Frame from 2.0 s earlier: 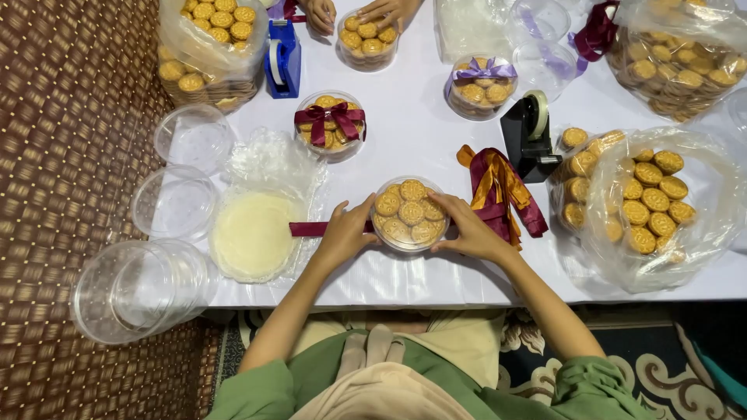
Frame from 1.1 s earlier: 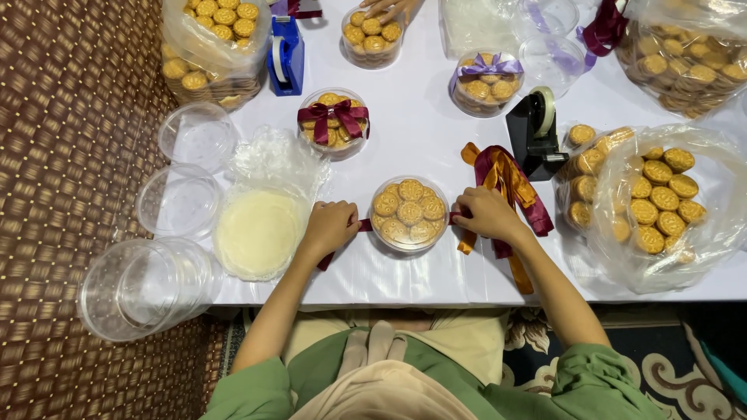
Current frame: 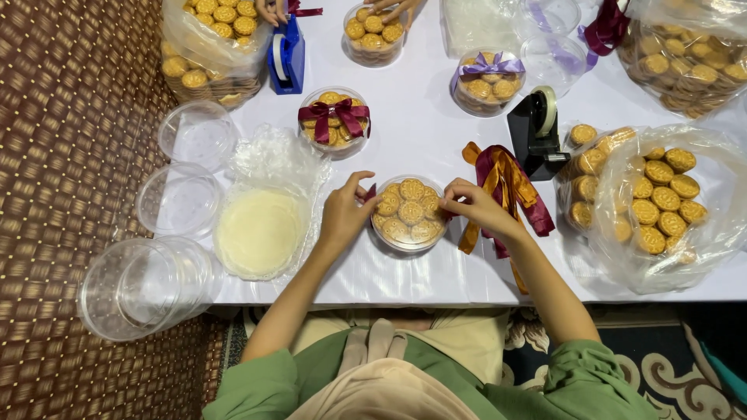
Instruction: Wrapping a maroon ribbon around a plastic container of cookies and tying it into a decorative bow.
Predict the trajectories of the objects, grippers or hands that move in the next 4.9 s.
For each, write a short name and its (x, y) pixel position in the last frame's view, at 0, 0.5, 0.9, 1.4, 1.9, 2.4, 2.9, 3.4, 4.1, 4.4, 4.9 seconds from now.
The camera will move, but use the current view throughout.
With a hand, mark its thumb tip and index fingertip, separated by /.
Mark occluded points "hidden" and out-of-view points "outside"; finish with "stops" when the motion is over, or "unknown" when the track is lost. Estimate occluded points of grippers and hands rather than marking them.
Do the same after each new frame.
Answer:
maroon satin ribbon: (371, 196) (410, 209) (408, 208) (411, 207) stops
left hand: (381, 201)/(373, 178) (395, 227)/(391, 214) (397, 238)/(397, 211) (401, 241)/(403, 212) stops
right hand: (438, 204)/(445, 212) (445, 209)/(433, 207) (439, 219)/(431, 207) (440, 216)/(432, 206) (445, 213)/(433, 202) (445, 214)/(434, 204) (446, 215)/(431, 204) (458, 204)/(444, 202) (548, 139)/(552, 147) (553, 133)/(555, 142) (554, 169)/(559, 175)

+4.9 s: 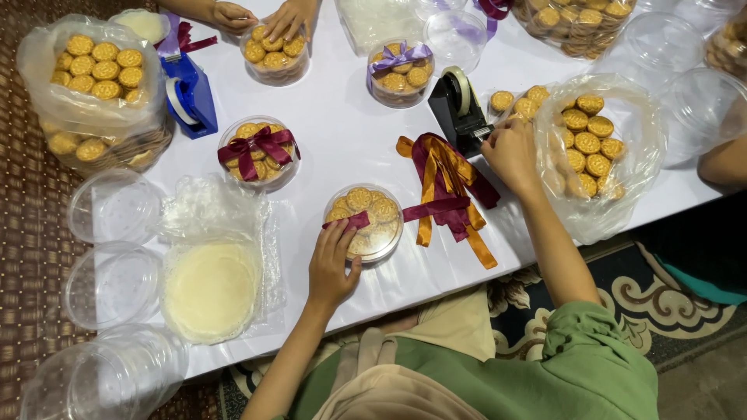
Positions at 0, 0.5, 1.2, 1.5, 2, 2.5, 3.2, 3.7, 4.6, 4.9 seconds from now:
right hand: (483, 144)/(489, 149) (482, 146)/(489, 151) (364, 212)/(361, 211) (362, 217)/(360, 218) (361, 219)/(359, 220) (364, 217)/(361, 216) (360, 220)/(358, 217) (361, 223)/(357, 217) (359, 220)/(357, 216) (359, 220)/(351, 183)

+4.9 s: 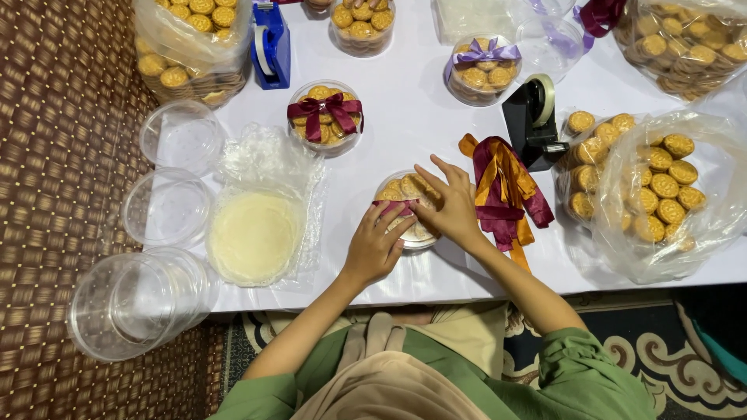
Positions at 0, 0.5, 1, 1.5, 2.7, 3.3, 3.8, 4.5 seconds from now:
maroon satin ribbon: (405, 208) (408, 207) (412, 208) (411, 208) (415, 208) (421, 205) stops
right hand: (413, 206)/(415, 168) (413, 189)/(416, 171) (465, 215)/(467, 203) (471, 206)/(463, 192) (430, 214)/(425, 202) (493, 157)/(487, 155) (553, 128)/(559, 132) (550, 130)/(553, 135)

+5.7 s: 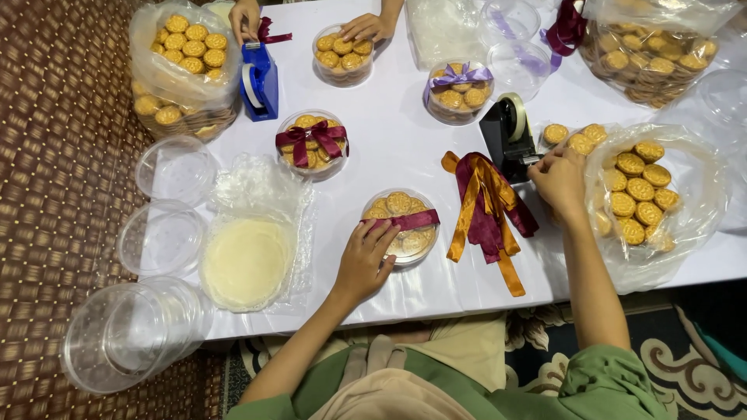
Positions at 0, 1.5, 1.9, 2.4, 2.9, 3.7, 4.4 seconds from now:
left hand: (396, 255)/(399, 227) (393, 236)/(394, 232) (402, 230)/(392, 233) (400, 233)/(391, 232) (399, 234)/(391, 233) (398, 233)/(392, 229) (393, 223)/(390, 212)
right hand: (529, 168)/(535, 173) (404, 220)/(400, 219) (404, 220)/(401, 218) (397, 225)/(396, 218) (398, 221)/(404, 186) (408, 202)/(404, 185) (410, 204)/(406, 190)

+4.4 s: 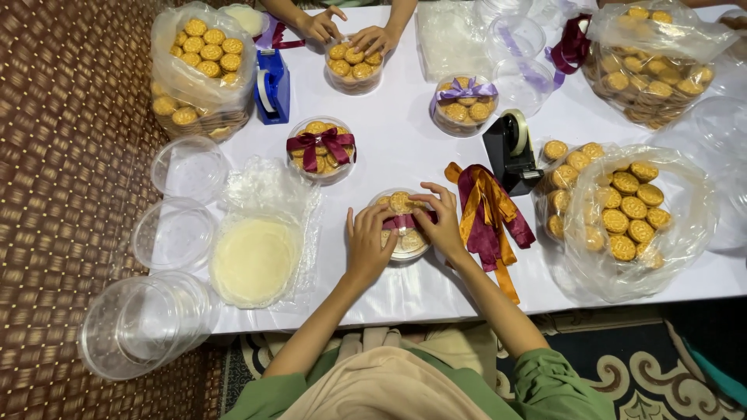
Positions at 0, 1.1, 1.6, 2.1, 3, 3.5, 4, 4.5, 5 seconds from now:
maroon satin ribbon: hidden (469, 185) (472, 185) (481, 156) (410, 189) (413, 178) (424, 156) (405, 150) (393, 160)
left hand: (397, 230)/(395, 219) (396, 246)/(397, 226) (396, 247)/(398, 227) (379, 227)/(373, 205) (392, 203)/(391, 190) (386, 192)/(394, 193) (386, 172)/(385, 130) (388, 158)/(391, 124) (392, 168)/(385, 124)
right hand: (414, 212)/(410, 199) (474, 165)/(469, 164) (487, 169)/(477, 165) (498, 145)/(497, 136) (417, 194)/(409, 188) (440, 161)/(446, 180) (449, 136)/(454, 102) (415, 142)/(390, 136) (397, 151)/(377, 144)

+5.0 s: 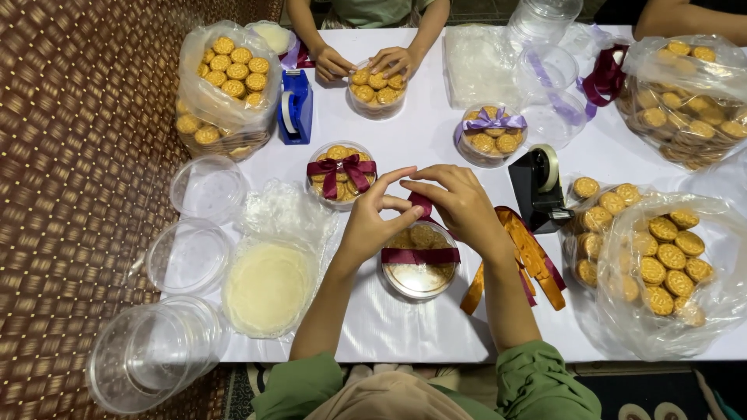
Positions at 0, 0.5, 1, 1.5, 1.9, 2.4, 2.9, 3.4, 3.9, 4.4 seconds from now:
maroon satin ribbon: (421, 203) (424, 198) (427, 209) (439, 212) (419, 214) (413, 208) (445, 206) (467, 200) (417, 228) (429, 216)
left hand: (421, 214)/(415, 166) (424, 213)/(415, 168) (427, 216)/(419, 169) (437, 225)/(433, 186) (421, 209)/(408, 175) (409, 190)/(398, 155) (425, 198)/(420, 166) (415, 190)/(419, 168) (418, 212)/(407, 160) (430, 223)/(420, 170)
right hand: (425, 193)/(405, 186) (431, 189)/(413, 181) (426, 207)/(412, 194) (441, 207)/(433, 197) (410, 218)/(408, 218) (408, 218)/(412, 230) (447, 194)/(434, 196) (473, 197)/(467, 203) (430, 235)/(426, 175) (425, 203)/(413, 191)

